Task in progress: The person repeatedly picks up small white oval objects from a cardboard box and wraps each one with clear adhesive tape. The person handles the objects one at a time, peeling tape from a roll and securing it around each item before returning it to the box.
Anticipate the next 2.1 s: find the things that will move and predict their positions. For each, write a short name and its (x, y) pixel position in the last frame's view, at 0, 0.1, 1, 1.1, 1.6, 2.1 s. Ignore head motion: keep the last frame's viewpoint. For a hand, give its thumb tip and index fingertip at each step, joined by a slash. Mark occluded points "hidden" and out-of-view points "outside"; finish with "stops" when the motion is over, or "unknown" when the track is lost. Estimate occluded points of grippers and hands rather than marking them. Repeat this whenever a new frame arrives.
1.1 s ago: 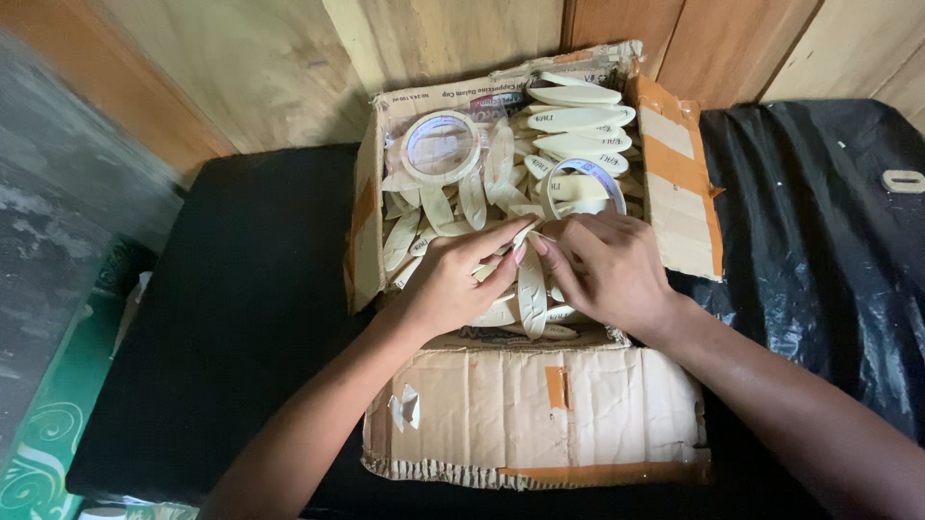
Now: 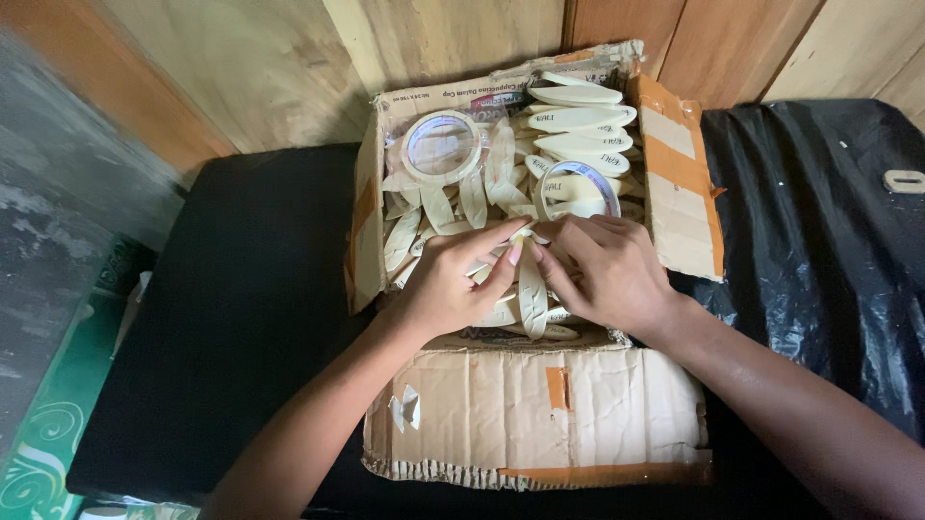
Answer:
white oval piece: (504, 247) (505, 247) (508, 212) (510, 213) (515, 223) (517, 226)
thin tape roll with blue-printed core: (578, 198) (577, 198) (607, 206) (593, 207) stops
left hand: (508, 255)/(533, 222) (510, 257)/(531, 224) (476, 219)/(501, 197) (477, 221)/(498, 202) (482, 225)/(503, 208) (488, 227)/(507, 209)
right hand: (540, 247)/(536, 237) (538, 247)/(534, 236) (544, 226)/(550, 204) (541, 230)/(543, 219) (540, 229)/(566, 248) (549, 225)/(548, 227)

